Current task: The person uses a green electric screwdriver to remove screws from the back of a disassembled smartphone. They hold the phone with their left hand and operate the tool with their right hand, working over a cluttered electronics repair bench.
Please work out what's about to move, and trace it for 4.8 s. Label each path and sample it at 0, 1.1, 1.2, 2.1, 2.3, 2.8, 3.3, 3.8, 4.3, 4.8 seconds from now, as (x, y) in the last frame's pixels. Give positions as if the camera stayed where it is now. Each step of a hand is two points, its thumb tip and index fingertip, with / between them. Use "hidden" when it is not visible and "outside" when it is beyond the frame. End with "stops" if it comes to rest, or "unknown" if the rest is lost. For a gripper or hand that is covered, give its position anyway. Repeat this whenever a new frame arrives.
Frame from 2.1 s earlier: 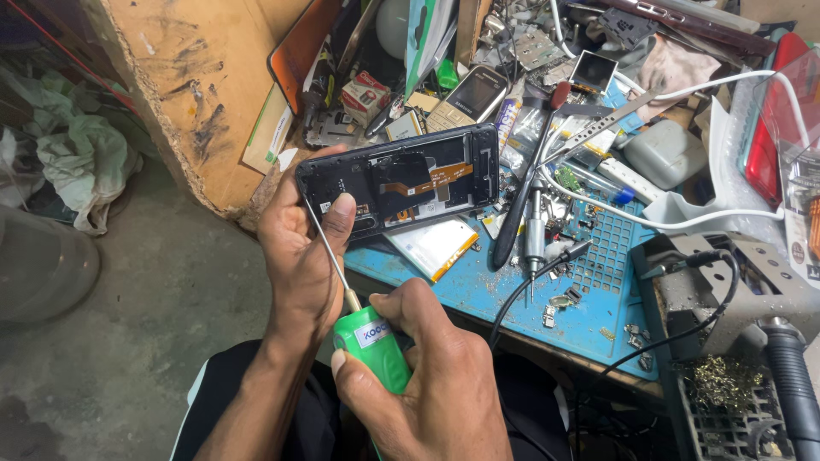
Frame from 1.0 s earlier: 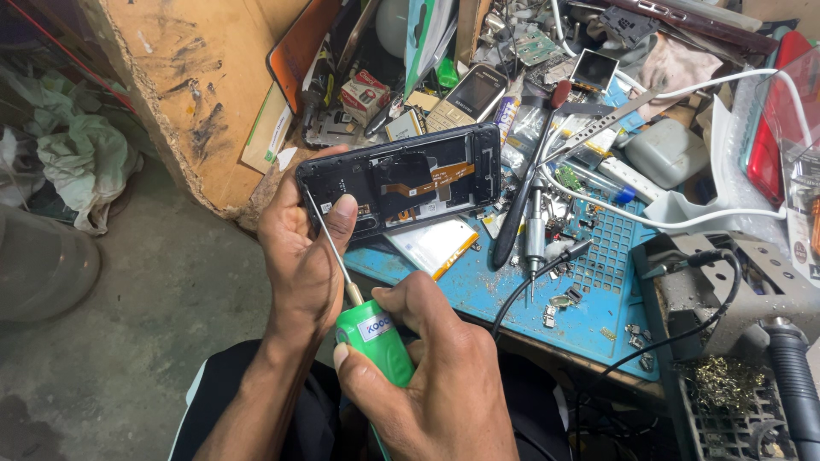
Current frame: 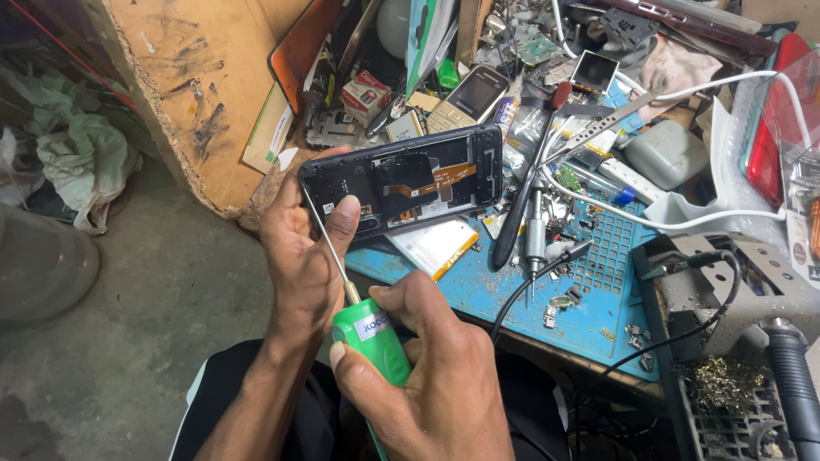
green electric screwdriver: (373, 346) (366, 341) (366, 341) (362, 342) (362, 342) (364, 340) (363, 341) (359, 339) (349, 341) (398, 324)
right hand: (345, 354)/(375, 313) (337, 341)/(371, 299) (336, 339)/(372, 299) (332, 340)/(366, 297) (333, 338)/(367, 298) (335, 337)/(369, 297) (337, 341)/(368, 302) (335, 335)/(370, 301) (321, 337)/(354, 302) (371, 307)/(410, 272)

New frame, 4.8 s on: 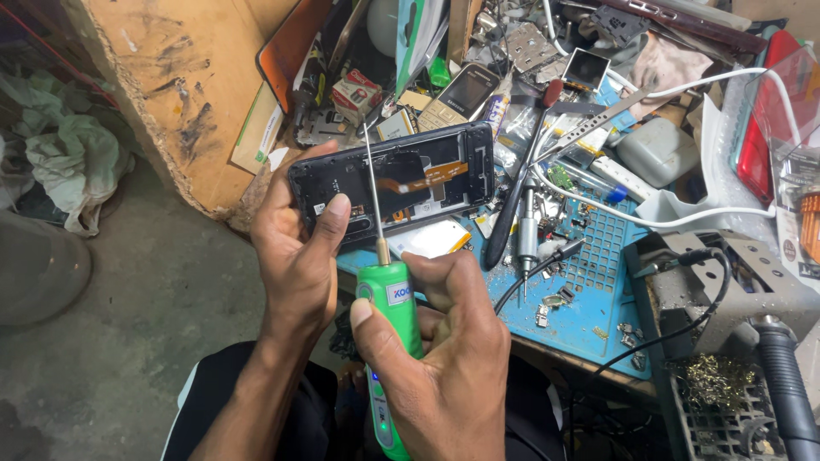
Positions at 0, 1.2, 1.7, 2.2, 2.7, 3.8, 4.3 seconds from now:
green electric screwdriver: (391, 323) (435, 269) (431, 271) (428, 279) stops
disassembled black smartphone: (392, 183) (431, 204) stops
left hand: (348, 196)/(333, 149) (354, 197)/(358, 186) (351, 206)/(346, 212) (345, 190)/(344, 208) (311, 175)/(300, 185) (292, 179)/(266, 162) (295, 179)/(268, 155)
right hand: (363, 305)/(403, 271) (424, 254)/(461, 219) (417, 254)/(455, 225) (416, 262)/(454, 228) (423, 266)/(458, 230) stops

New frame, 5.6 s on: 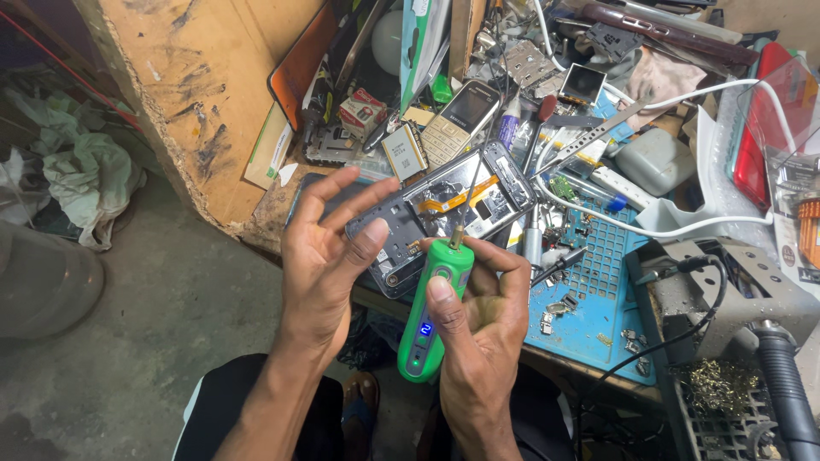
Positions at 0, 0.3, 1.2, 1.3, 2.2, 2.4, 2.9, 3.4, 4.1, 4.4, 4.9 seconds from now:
green electric screwdriver: (437, 295) (432, 295) (424, 342) (429, 345) (421, 308) (427, 298) (430, 296) (430, 296) (438, 294) (434, 297) (432, 313)
disassembled black smartphone: (439, 215) (433, 218) (412, 205) (413, 209) (431, 217) (430, 218) (430, 220) (430, 220) (439, 215) (405, 186) (385, 175)
left hand: (381, 232)/(358, 174) (390, 226)/(382, 183) (349, 200)/(355, 209) (352, 201)/(356, 210) (347, 200)/(361, 232) (366, 218)/(389, 232) (291, 187)/(315, 204) (325, 201)/(254, 144) (395, 232)/(384, 180) (360, 204)/(348, 162) (348, 194)/(324, 154)
right hand: (437, 282)/(466, 243) (432, 285)/(461, 242) (399, 343)/(425, 297) (399, 343)/(427, 302) (415, 294)/(440, 254) (425, 285)/(449, 244) (431, 284)/(458, 245) (431, 285)/(458, 246) (451, 283)/(473, 242) (447, 288)/(468, 247) (436, 291)/(450, 252)

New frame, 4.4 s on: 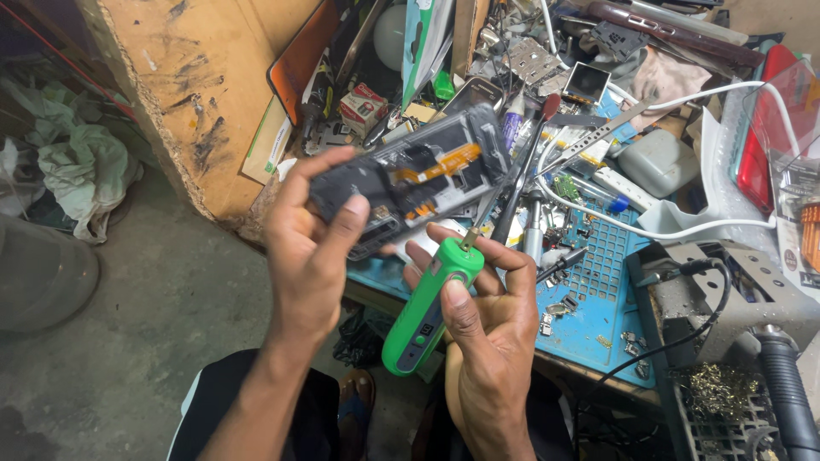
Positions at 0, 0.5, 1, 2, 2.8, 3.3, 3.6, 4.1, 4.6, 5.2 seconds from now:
green electric screwdriver: (437, 292) (435, 308) (425, 324) (422, 314) (405, 331) (404, 333) (405, 332) (407, 331) (408, 330) (401, 334)
disassembled black smartphone: (410, 179) (389, 167) (389, 166) (395, 169) stops
left hand: (364, 197)/(353, 154) (352, 186)/(327, 146) (356, 186)/(328, 152) (362, 188)/(335, 155) (339, 187)/(336, 157) (341, 188)/(350, 179) (341, 187)/(349, 175) (342, 187)/(346, 167) stops
right hand: (451, 283)/(472, 243) (439, 286)/(453, 247) (420, 292)/(433, 256) (405, 289)/(424, 249) (385, 313)/(402, 264) (383, 313)/(405, 264) (383, 310)/(405, 267) (385, 310)/(408, 269) (385, 308)/(408, 270) (379, 314)/(397, 273)

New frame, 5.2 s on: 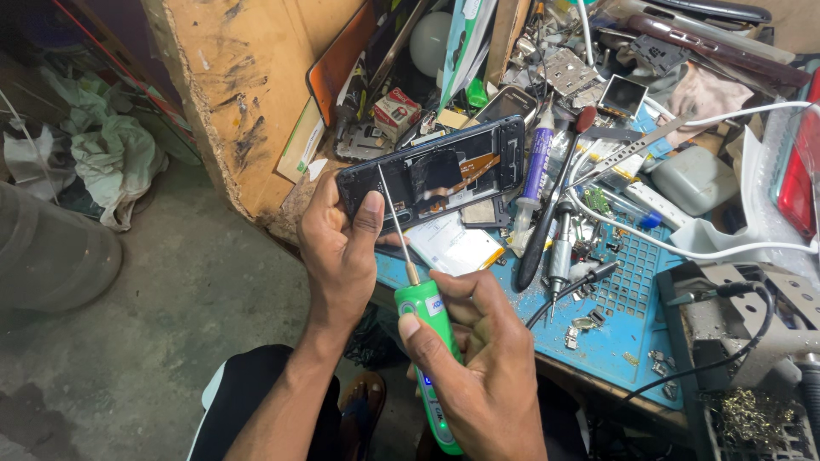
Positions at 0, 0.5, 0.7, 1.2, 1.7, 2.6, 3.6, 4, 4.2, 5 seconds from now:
green electric screwdriver: (428, 341) (414, 344) (413, 343) (413, 347) (409, 350) (398, 351) (383, 355) (381, 352) (400, 349) (395, 354)
left hand: (377, 190)/(380, 173) (379, 190)/(382, 182) (378, 189)/(381, 183) (379, 190)/(383, 186) stops
right hand: (407, 320)/(426, 279) (391, 330)/(410, 293) (391, 332)/(409, 294) (395, 336)/(412, 304) (386, 337)/(404, 306) (377, 333)/(394, 304) (364, 334)/(383, 299) (362, 333)/(378, 303) (380, 328)/(401, 294) (377, 340)/(393, 302)

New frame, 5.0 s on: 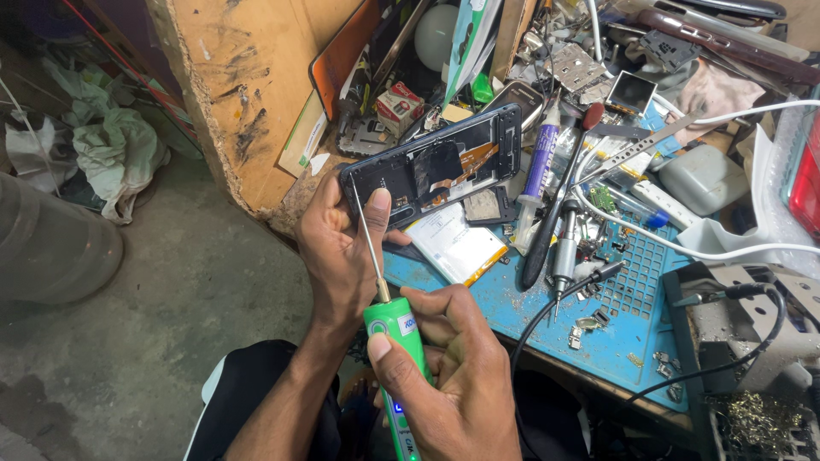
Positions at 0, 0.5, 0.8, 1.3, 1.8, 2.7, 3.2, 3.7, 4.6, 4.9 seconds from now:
green electric screwdriver: (397, 355) (396, 355) (398, 355) (399, 354) (404, 351) (427, 340) (414, 348) (402, 354) (388, 381) (418, 361)
disassembled black smartphone: (432, 169) (431, 171) (431, 171) (434, 170) (435, 169) (442, 170) (442, 175) (446, 179) (445, 179) (453, 189)
left hand: (386, 187)/(386, 189) (387, 189)/(387, 189) (388, 188)/(385, 189) (389, 188)/(385, 188) (392, 186)/(386, 184) (390, 185)/(394, 191) (379, 180)/(388, 192) (371, 177)/(380, 200) (368, 167)/(375, 188) (369, 170)/(380, 194)
right hand: (378, 340)/(395, 302) (375, 339)/(392, 303) (378, 337)/(395, 300) (379, 336)/(396, 308) (385, 332)/(401, 305) (395, 333)/(437, 299) (383, 350)/(424, 307) (376, 360)/(414, 309) (357, 380)/(412, 335) (394, 347)/(441, 311)

